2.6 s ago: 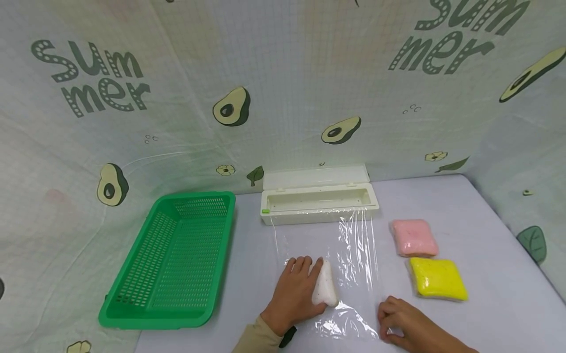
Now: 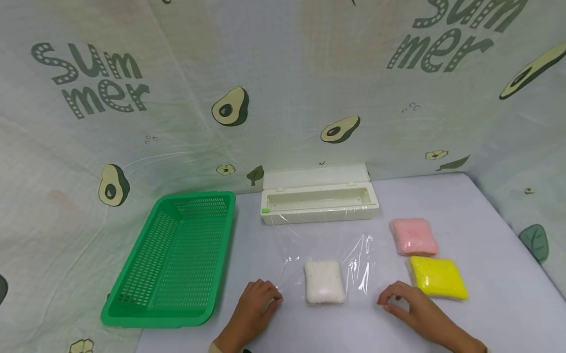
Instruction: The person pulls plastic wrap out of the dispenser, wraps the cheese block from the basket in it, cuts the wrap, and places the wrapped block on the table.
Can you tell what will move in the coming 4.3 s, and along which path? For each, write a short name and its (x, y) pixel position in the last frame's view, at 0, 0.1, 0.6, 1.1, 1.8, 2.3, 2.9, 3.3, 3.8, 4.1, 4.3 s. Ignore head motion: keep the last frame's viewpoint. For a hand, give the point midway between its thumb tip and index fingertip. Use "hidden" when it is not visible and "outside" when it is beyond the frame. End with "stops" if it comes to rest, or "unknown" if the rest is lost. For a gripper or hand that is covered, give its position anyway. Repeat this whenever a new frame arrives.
white cheese block: (325, 281) (325, 281) (325, 281) (325, 281) (323, 277) (322, 271) (322, 255) (322, 247) (318, 239) stops
clear plastic wrap sheet: (326, 267) (327, 267) (327, 267) (325, 266) (323, 264) (322, 257) (322, 244) (321, 239) (318, 234) stops
left hand: (282, 307) (282, 302) (285, 296) (306, 303) (322, 305) (319, 285) (317, 258) (316, 245) stops
right hand: (386, 313) (385, 304) (381, 293) (360, 300) (336, 296) (337, 284) (335, 257) (332, 240) (325, 235) stops

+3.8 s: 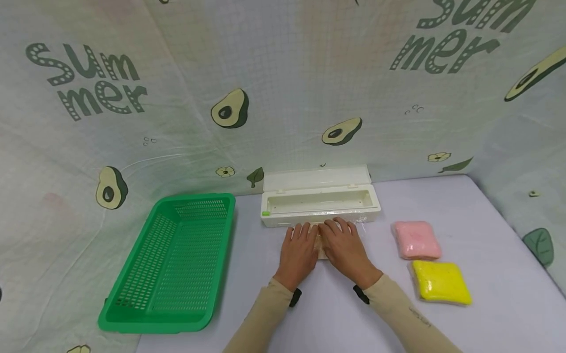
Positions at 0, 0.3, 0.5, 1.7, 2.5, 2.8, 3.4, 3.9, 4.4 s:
small green cutter slider: (265, 213) (265, 213) (265, 213) (265, 213) (265, 213) (265, 212) (270, 212) (275, 211) (288, 211)
left hand: (318, 241) (318, 245) (318, 244) (271, 212) stops
right hand: (326, 238) (324, 241) (324, 242) (325, 242) (275, 222) (269, 216) (273, 213) (278, 213) (290, 212)

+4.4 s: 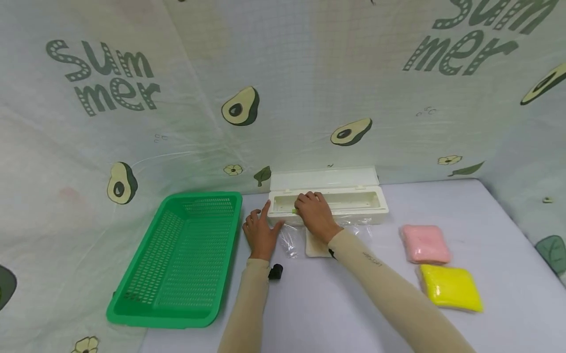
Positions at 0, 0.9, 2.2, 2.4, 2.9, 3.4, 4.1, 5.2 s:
white cheese block: (321, 240) (321, 240) (321, 240) (321, 240) (321, 240) (321, 242) (321, 253) (321, 255)
clear plastic wrap sheet: (322, 240) (322, 240) (322, 240) (322, 240) (322, 237) (319, 242) (319, 253) (320, 255)
small green cutter slider: (295, 211) (351, 209) (381, 208) stops
left hand: (276, 212) (277, 212) (276, 212) (277, 213) (292, 229) (282, 237) (285, 234) (319, 259)
right hand: (297, 212) (356, 211) (389, 210) (366, 214) (357, 217) (355, 236) (358, 242) (321, 251)

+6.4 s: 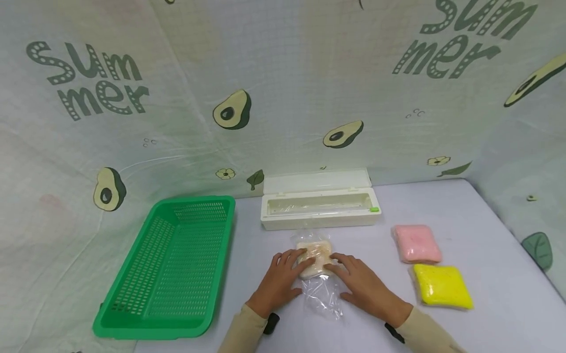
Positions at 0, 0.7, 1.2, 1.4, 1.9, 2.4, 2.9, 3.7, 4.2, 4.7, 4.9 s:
white cheese block: (316, 259) (316, 261) (315, 260) (315, 260) (314, 259) (317, 265) (319, 266) (318, 265) (319, 267) (320, 273) (320, 273)
clear plastic wrap sheet: (317, 267) (315, 257) (314, 257) (314, 257) (313, 256) (316, 261) (318, 262) (317, 260) (318, 263) (320, 273) (320, 273)
left hand: (311, 278) (311, 274) (306, 268) (306, 267) (314, 277) (309, 280) (311, 266) (301, 247) (306, 247) (313, 270) (313, 273)
right hand: (335, 285) (333, 261) (332, 262) (324, 271) (328, 270) (330, 278) (326, 256) (327, 241) (330, 249) (334, 271) (333, 279)

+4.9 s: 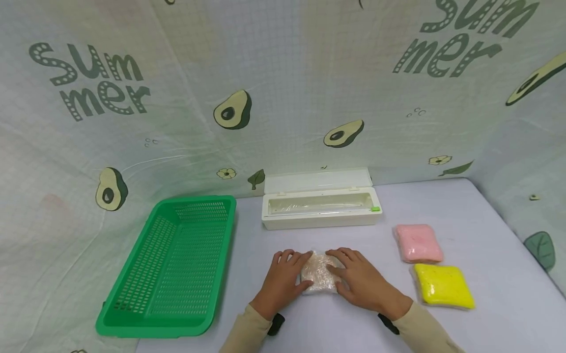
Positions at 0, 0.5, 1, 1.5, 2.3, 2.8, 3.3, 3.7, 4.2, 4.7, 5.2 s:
white cheese block: (321, 273) (323, 275) (324, 275) (321, 275) (321, 267) (322, 275) (323, 275) (325, 270) (332, 261) (342, 253) (352, 248)
clear plastic wrap sheet: (321, 273) (323, 275) (324, 275) (321, 275) (321, 267) (322, 275) (323, 275) (325, 270) (332, 261) (342, 253) (352, 248)
left hand: (314, 273) (316, 278) (317, 278) (317, 280) (311, 266) (312, 271) (313, 281) (315, 278) (325, 268) (335, 261) (347, 254)
right hand: (334, 279) (329, 286) (332, 290) (330, 283) (331, 265) (332, 280) (333, 277) (335, 276) (344, 267) (354, 260) (365, 253)

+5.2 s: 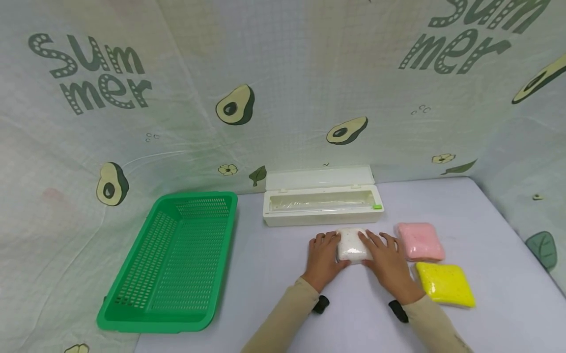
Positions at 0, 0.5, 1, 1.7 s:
white cheese block: (354, 245) (360, 241) stops
clear plastic wrap sheet: (354, 245) (360, 241) stops
left hand: (349, 251) (356, 247) (359, 246) (361, 245)
right hand: (367, 251) (374, 248) stops

